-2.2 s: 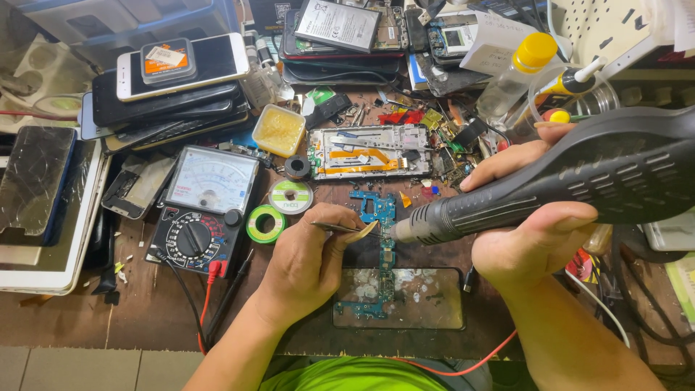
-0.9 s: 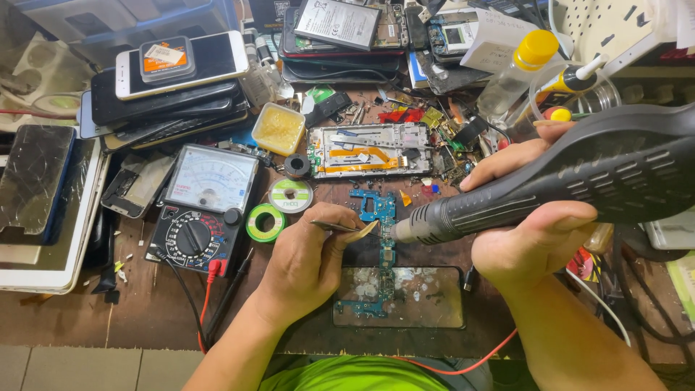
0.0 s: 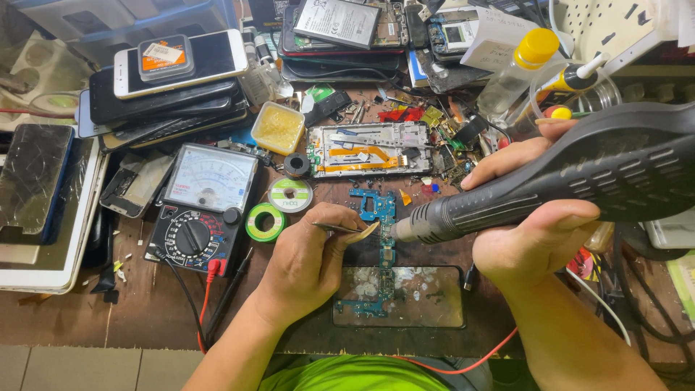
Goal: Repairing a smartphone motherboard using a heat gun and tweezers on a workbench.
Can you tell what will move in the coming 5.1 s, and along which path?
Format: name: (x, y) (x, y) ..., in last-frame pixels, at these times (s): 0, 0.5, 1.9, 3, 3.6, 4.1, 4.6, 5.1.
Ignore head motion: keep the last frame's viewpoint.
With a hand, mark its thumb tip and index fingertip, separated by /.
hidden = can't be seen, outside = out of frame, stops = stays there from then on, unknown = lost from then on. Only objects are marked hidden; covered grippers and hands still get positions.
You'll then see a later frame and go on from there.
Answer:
metal tweezers: (344, 229) (345, 230) (345, 231) (338, 226) (340, 226) (342, 227) (338, 226) (330, 224)
left hand: (344, 231)/(352, 226) (343, 231)/(353, 225) (343, 232)/(353, 227) (339, 229)/(344, 220) (340, 229)/(344, 223) (340, 230)/(348, 224) (338, 229)/(342, 221) (339, 224)/(335, 214)
right hand: (593, 213)/(477, 201) (593, 214)/(483, 201) (593, 214)/(479, 201) (592, 218)/(493, 190) (603, 223)/(492, 195) (594, 217)/(489, 200) (597, 220)/(486, 201) (598, 221)/(495, 192)

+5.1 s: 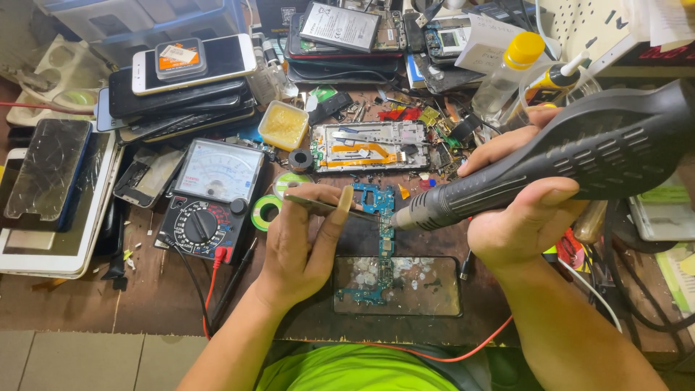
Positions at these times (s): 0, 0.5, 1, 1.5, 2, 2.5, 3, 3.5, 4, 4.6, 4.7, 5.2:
metal tweezers: (331, 209) (334, 213) (339, 213) stops
left hand: (340, 209)/(336, 199) (342, 215)/(336, 208) (343, 214)/(341, 208) (343, 215)/(342, 208) (347, 216)/(347, 210) (341, 211)/(339, 210) (343, 213)/(344, 208) stops
right hand: (570, 186)/(484, 175) (564, 184)/(477, 187) (563, 184)/(480, 182) (560, 187)/(477, 184) (560, 187)/(478, 184) (562, 188)/(483, 184) (561, 187)/(480, 186) (563, 188)/(483, 182) (559, 190)/(487, 171) (560, 189)/(478, 187) (559, 189)/(475, 188) (557, 188)/(481, 187)

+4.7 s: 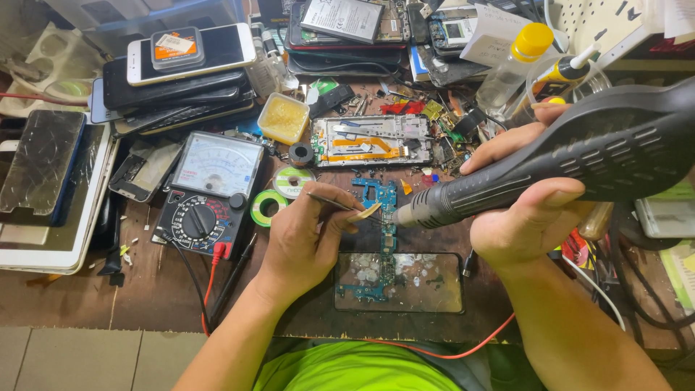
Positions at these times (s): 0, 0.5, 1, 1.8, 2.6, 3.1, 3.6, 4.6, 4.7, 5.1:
right hand: (575, 185)/(482, 184) (573, 184)/(489, 183) (575, 186)/(481, 182) (571, 182)/(481, 183) (579, 177)/(508, 158) (563, 182)/(482, 180) (568, 183)/(483, 177) (562, 177)/(483, 178) (564, 177)/(495, 160) (566, 179)/(486, 167)

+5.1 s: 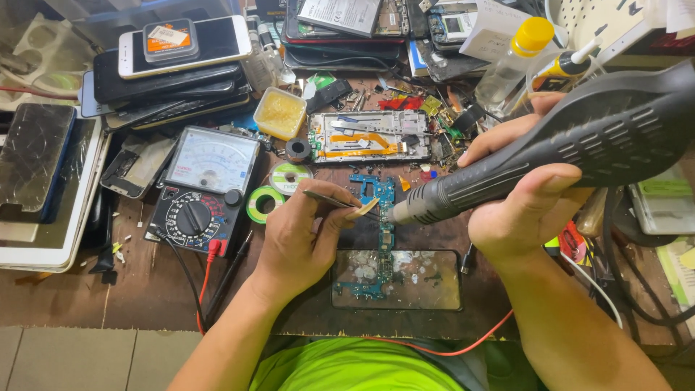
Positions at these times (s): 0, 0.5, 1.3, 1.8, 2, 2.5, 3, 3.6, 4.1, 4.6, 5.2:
black hot air gun: (543, 150) (540, 148) (551, 150) (546, 149) (548, 148) (551, 152) (551, 154) (552, 148) (551, 149) (550, 146) (568, 152)
right hand: (568, 173)/(485, 162) (565, 169)/(487, 163) (577, 171)/(479, 176) (575, 164)/(488, 166) (577, 164)/(482, 171) (581, 167)/(488, 172) (578, 162)/(498, 166) (584, 158)/(490, 174) (579, 163)/(493, 166) (578, 159)/(490, 167) (582, 170)/(500, 161)

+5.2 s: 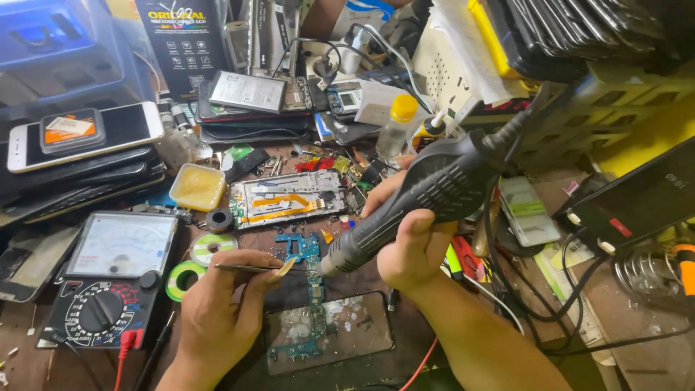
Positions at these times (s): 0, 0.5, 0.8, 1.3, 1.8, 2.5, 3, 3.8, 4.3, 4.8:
right hand: (421, 214)/(379, 208) (426, 218)/(388, 195) (421, 212)/(383, 198) (417, 211)/(386, 190) (416, 211)/(388, 186) (419, 215)/(383, 195) (417, 212)/(386, 191) (416, 211)/(386, 193) (420, 212)/(390, 187) (416, 211)/(391, 184)

